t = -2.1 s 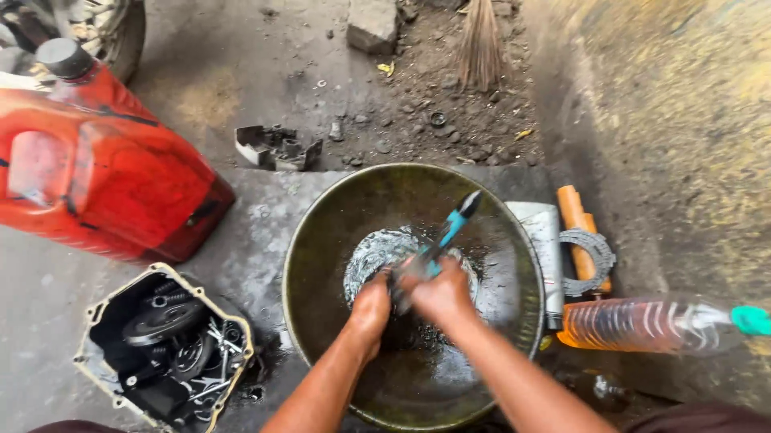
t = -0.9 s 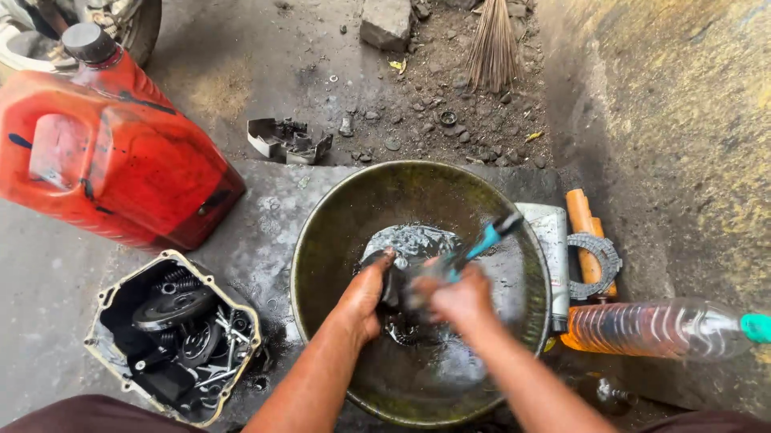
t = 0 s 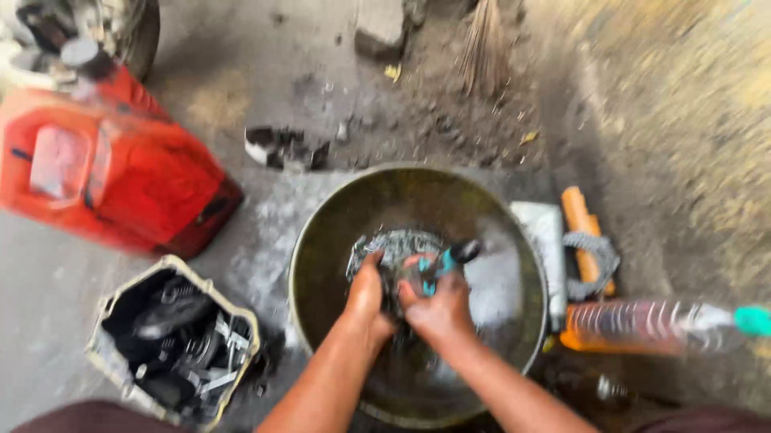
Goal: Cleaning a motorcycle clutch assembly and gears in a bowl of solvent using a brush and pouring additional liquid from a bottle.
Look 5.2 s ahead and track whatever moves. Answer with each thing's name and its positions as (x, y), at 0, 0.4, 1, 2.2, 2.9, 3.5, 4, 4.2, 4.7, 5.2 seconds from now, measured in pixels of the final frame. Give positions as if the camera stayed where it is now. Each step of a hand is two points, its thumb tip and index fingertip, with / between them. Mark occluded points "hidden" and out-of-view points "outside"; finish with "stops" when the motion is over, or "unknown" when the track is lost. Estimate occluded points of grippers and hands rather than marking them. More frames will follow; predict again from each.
teal and black handled brush: (434, 268) (445, 293) (455, 258) (468, 234) (436, 239) (439, 242) (425, 271) (438, 257) (460, 268) (435, 258)
dark round metal clutch part: (390, 289) (386, 295) (401, 285) (416, 300) (392, 302) (393, 293) (370, 282) (385, 288) (394, 283) (384, 281)
left hand: (372, 248)/(406, 258) (373, 247)/(412, 257) (376, 246)/(415, 267) (399, 261)/(416, 274) (383, 251)/(410, 259) (376, 253)/(385, 264) (384, 247)/(402, 258) (387, 247)/(403, 265) (379, 241)/(398, 252) (378, 243)/(410, 258)
right hand: (397, 291)/(404, 273) (394, 291)/(409, 275) (395, 284)/(400, 268) (421, 259)/(422, 253) (402, 259)/(415, 257) (409, 266)/(413, 259) (418, 258)/(426, 255) (429, 252)/(441, 252) (438, 286)/(444, 277) (404, 270)/(410, 256)

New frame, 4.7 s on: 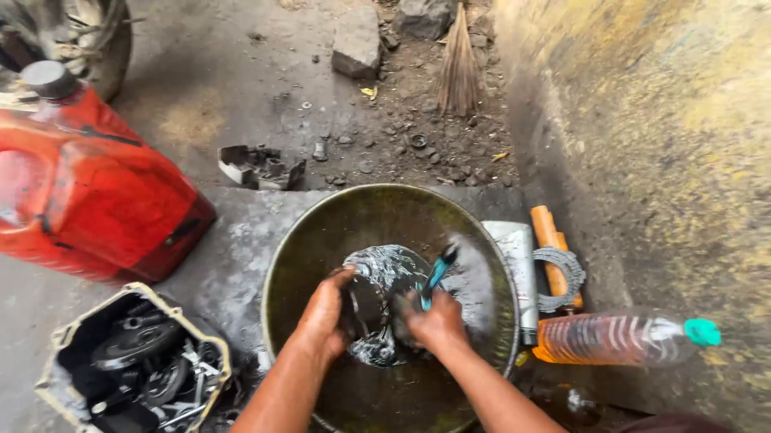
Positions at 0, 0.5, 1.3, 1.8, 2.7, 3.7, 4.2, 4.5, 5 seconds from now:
teal and black handled brush: (429, 289) (403, 280) (436, 262) (438, 257) (426, 262) (405, 268) (434, 267) (424, 255) (426, 248)
dark round metal clutch part: (363, 307) (354, 305) (373, 292) (371, 291) (365, 292) (353, 303) (349, 291) (381, 309) (378, 311)
left hand: (347, 265)/(366, 275) (347, 266)/(379, 281) (338, 257)/(367, 269) (372, 293)/(369, 283) (358, 299)/(353, 285) (355, 291)/(361, 281) (351, 284)/(359, 274) (360, 283)/(383, 283) (357, 283)/(371, 299)
right hand: (408, 307)/(414, 299) (373, 292)/(379, 278) (382, 289)/(370, 289) (391, 271)/(402, 262) (406, 287)/(407, 276) (395, 277)/(395, 269) (396, 292)/(409, 290) (381, 280)/(401, 271) (386, 280)/(383, 275)

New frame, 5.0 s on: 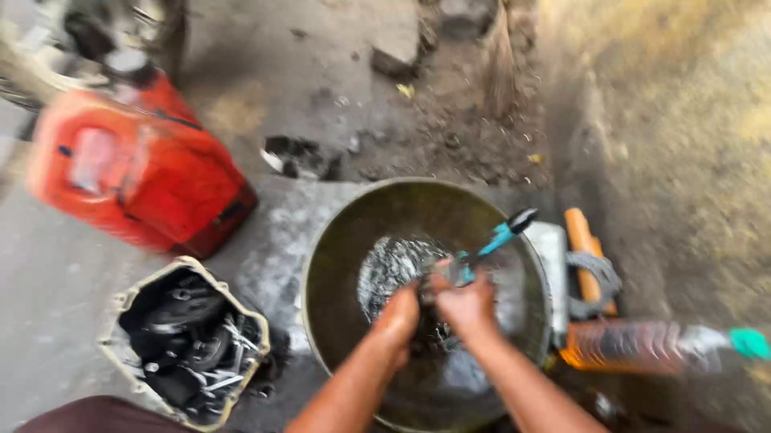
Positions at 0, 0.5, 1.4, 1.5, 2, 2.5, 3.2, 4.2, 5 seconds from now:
teal and black handled brush: (476, 256) (487, 262) (471, 290) (468, 283) (466, 287) (463, 273) (468, 277) (456, 263) (465, 263)
dark round metal clutch part: (425, 313) (430, 314) (419, 296) (429, 299) (422, 294) (422, 299) (410, 295) (399, 302) (420, 304)
left hand: (408, 282)/(418, 300) (382, 265)/(401, 278) (436, 312)/(418, 277) (436, 319)/(428, 285) (438, 321)/(430, 290) (439, 321)/(430, 289) (423, 305)/(407, 277) (401, 274)/(408, 294) (385, 252)/(416, 271)
right hand: (433, 283)/(430, 278) (419, 293)/(422, 289) (455, 302)/(461, 295) (446, 295)/(452, 286) (443, 296)/(449, 283) (444, 290)/(454, 284) (446, 308)/(453, 301) (419, 284)/(428, 282) (427, 281)/(431, 272)

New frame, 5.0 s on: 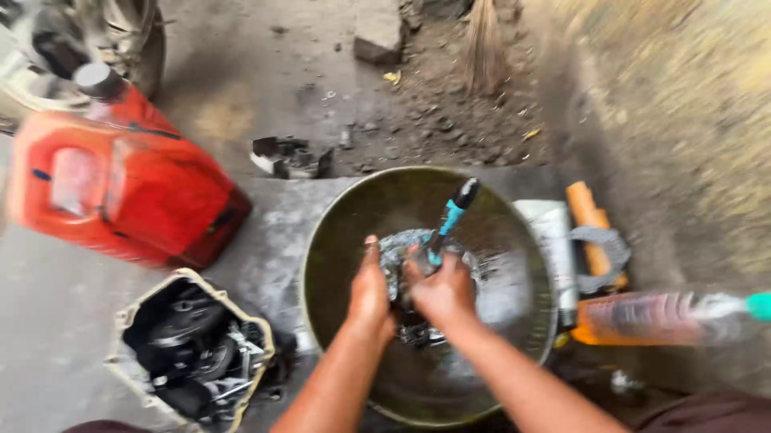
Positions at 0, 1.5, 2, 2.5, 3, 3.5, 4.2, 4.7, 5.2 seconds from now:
teal and black handled brush: (438, 238) (436, 244) (446, 256) (417, 260) (405, 271) (436, 272) (444, 257) (446, 251) (436, 229)
dark round metal clutch part: (398, 286) (378, 274) (373, 266) (370, 266) (371, 298) (381, 285) (395, 265) (402, 283) (395, 286)
left hand: (354, 238)/(390, 253) (361, 236)/(391, 247) (340, 240)/(374, 241) (357, 233)/(374, 244) (404, 253)/(426, 261) (385, 245)/(405, 268) (385, 234)/(401, 249) (395, 252)/(418, 259) (388, 248)/(409, 258)
right hand: (401, 261)/(405, 252) (387, 263)/(407, 255) (405, 269)/(410, 256) (399, 272)/(413, 267) (381, 297)/(390, 281) (427, 277)/(441, 274) (405, 290)/(416, 283) (410, 266)/(416, 257) (433, 250)/(446, 248)

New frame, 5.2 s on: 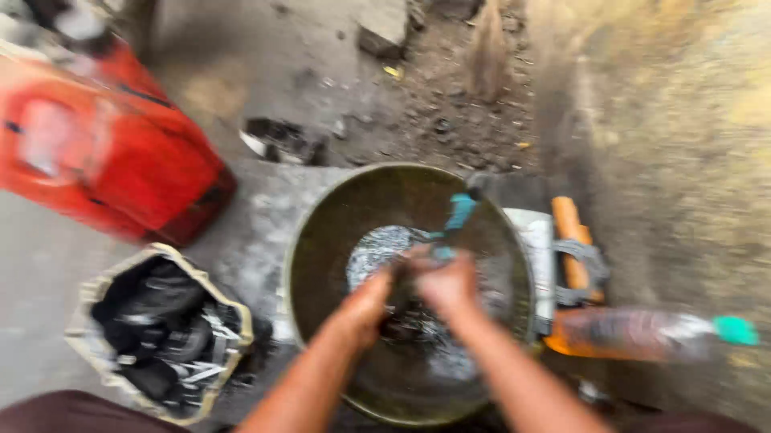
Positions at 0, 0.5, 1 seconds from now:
teal and black handled brush: (447, 236) (455, 261) (458, 264)
left hand: (398, 249)/(417, 262) (403, 253)/(427, 269) (421, 258)/(443, 266)
right hand: (442, 256)/(454, 255) (424, 274)/(436, 267) (439, 269)/(445, 259)

